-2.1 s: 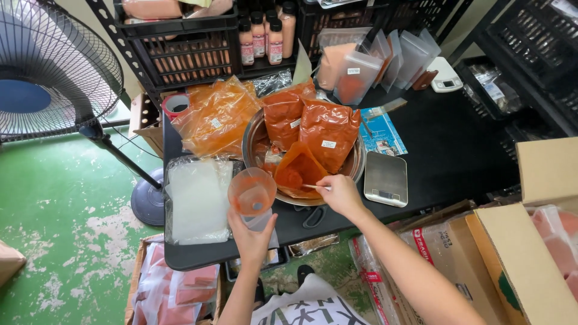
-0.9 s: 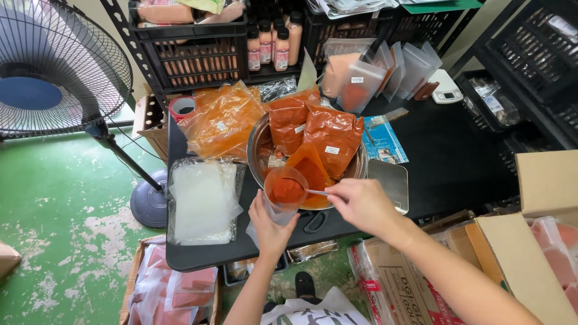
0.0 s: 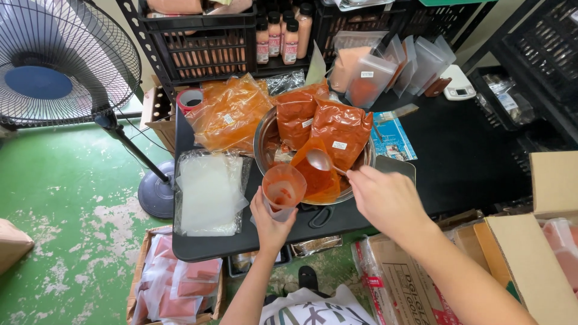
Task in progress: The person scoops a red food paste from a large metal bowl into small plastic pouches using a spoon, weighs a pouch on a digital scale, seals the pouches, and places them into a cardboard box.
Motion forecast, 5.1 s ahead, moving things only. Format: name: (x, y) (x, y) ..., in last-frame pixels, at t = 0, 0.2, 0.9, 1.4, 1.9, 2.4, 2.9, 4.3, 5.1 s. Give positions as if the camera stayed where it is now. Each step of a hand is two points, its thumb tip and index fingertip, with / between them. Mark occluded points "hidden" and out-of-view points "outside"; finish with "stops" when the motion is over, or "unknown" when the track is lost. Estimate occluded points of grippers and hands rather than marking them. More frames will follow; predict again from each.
metal spoon: (336, 169) (325, 164) (336, 183) (342, 171) (309, 191) (301, 211) (322, 163) (318, 184) (300, 204)
translucent plastic funnel: (284, 186) (279, 187) (271, 188) (282, 183) (285, 187) (284, 192) (276, 192) (286, 182) (284, 188)
left hand: (296, 210)/(259, 186) (294, 209)/(256, 186) (289, 215)/(247, 190) (294, 210)/(254, 185) (297, 213)/(255, 186) (294, 215)/(255, 189) (290, 212)/(252, 188) (297, 208)/(258, 179) (296, 212)/(257, 183)
right hand: (353, 183)/(353, 184) (332, 180)/(331, 179) (351, 189)/(349, 184) (362, 178)/(358, 170) (332, 205)/(328, 205) (321, 224)/(315, 221) (331, 179)/(329, 177) (335, 192)/(331, 188) (322, 216)/(317, 214)

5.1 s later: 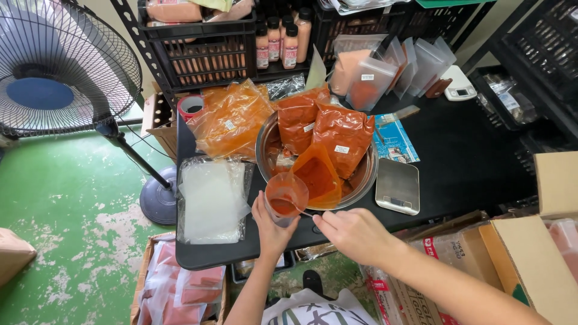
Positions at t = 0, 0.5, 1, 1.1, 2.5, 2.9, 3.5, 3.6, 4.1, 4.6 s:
metal spoon: (303, 212) (323, 174) (316, 190) (319, 190) (310, 198) (301, 218) (330, 174) (324, 174) (312, 184) (344, 182)
translucent plastic funnel: (286, 194) (283, 194) (279, 199) (279, 197) (283, 197) (282, 199) (274, 198) (272, 199) (272, 199) (276, 195)
right hand: (325, 224)/(320, 222) (330, 184)/(331, 183) (324, 192)/(323, 191) (330, 192)/(330, 189) (335, 216)/(328, 211) (328, 230)/(320, 227) (338, 182)/(336, 181) (331, 185)/(330, 184) (322, 186)/(321, 184) (362, 189)/(361, 183)

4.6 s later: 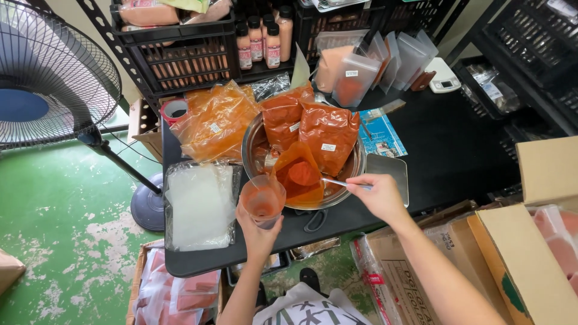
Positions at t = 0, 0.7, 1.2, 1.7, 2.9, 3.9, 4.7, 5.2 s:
metal spoon: (330, 181) (291, 213) (318, 179) hidden hidden (317, 187) (296, 205) (354, 236)
translucent plastic funnel: (263, 197) (271, 197) (261, 194) (261, 196) (262, 194) (261, 194) (268, 200) (329, 230)
small clear zip pouch: (266, 223) (272, 223) (264, 220) (264, 222) (265, 219) (264, 219) (269, 225) (316, 258)
left hand: (282, 217)/(241, 193) (287, 217)/(245, 192) (275, 212)/(235, 189) (275, 214)/(235, 192) (276, 212)/(236, 190) (280, 213)/(236, 189) (279, 220)/(244, 192) (336, 252)/(322, 223)
right hand: (348, 186)/(346, 181) (310, 222)/(304, 219) (322, 184)/(329, 187) (314, 182)/(316, 181) (300, 193)/(305, 189) (331, 191)/(330, 188) (311, 214)/(310, 213) (386, 253)/(366, 238)

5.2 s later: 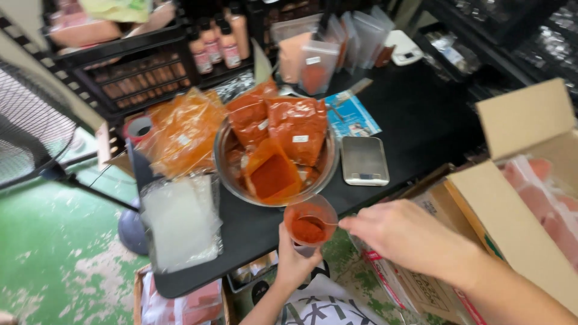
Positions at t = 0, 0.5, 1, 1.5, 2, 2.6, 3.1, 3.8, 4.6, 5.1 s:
metal spoon: (332, 224) (427, 129) (428, 119) (437, 112) (446, 104) (313, 163) (267, 181) (326, 181) (418, 122) (437, 115)
translucent plastic funnel: (311, 221) (381, 125) (389, 117) (391, 110) (387, 110) (271, 89) (241, 112) (284, 103) (392, 110) (394, 108)
small clear zip pouch: (306, 250) (363, 153) (366, 145) stops
left hand: (320, 241)/(303, 215) (384, 150)/(364, 117) (393, 139)/(367, 95) (392, 134)/(365, 88) (391, 133)/(364, 91) (289, 116)/(232, 76) (257, 140)/(206, 96) (291, 130)/(253, 78) (389, 132)/(379, 82) (390, 130)/(383, 79)
right hand: (365, 234)/(344, 224) (439, 141)/(431, 134) (439, 128)/(429, 126) (449, 121)/(439, 120) (489, 114)/(472, 113) (344, 158)/(333, 160) (281, 175)/(274, 177) (379, 180)/(364, 179) (449, 126)/(435, 126) (486, 126)/(467, 123)

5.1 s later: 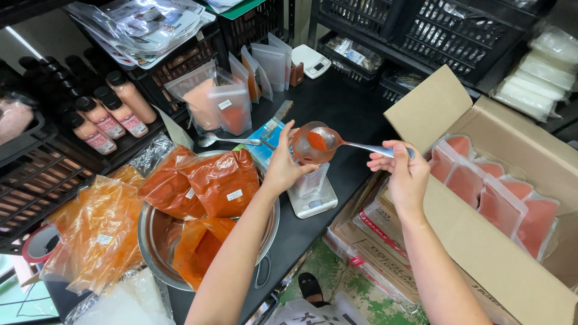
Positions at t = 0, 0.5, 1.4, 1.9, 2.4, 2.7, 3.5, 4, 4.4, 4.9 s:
metal spoon: (354, 144) (352, 146) (345, 154) (351, 148) (348, 150) (348, 150) (355, 151) (354, 151) (352, 152) (356, 150)
right hand: (401, 145)/(384, 145) (399, 145)/(382, 144) (389, 152)/(373, 151) (397, 151)/(381, 148) (394, 154)/(377, 151) (393, 156)/(377, 153) (402, 157)/(385, 155) (400, 157)/(384, 154) (398, 158)/(381, 155) (404, 157)/(387, 154)

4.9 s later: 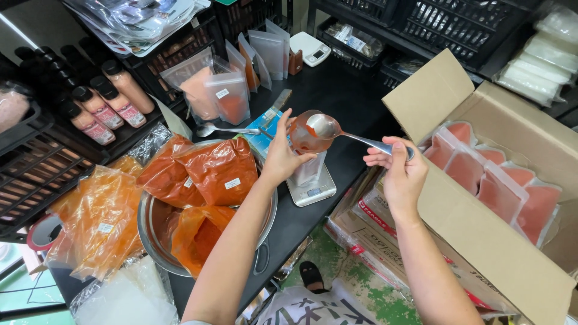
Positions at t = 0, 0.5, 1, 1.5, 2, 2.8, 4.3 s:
metal spoon: (353, 136) (352, 137) (356, 138) (351, 137) (338, 157) (256, 230) hidden
translucent plastic funnel: (311, 133) (310, 132) (313, 132) (310, 132) (316, 136) (153, 183) (173, 217)
small clear zip pouch: (309, 169) (309, 169) (309, 169) (309, 169) (309, 169) (309, 169) (301, 219)
left hand: (315, 157)/(289, 108) (316, 156)/(289, 107) (318, 156)/(292, 107) (315, 157)/(287, 109) (320, 160)/(294, 112) (169, 198)/(118, 175) (282, 216)/(278, 213)
right hand: (401, 143)/(384, 140) (401, 144)/(384, 141) (406, 146)/(390, 141) (402, 142)/(385, 138) (349, 166)/(340, 163) (287, 215)/(274, 216) (324, 216)/(320, 216)

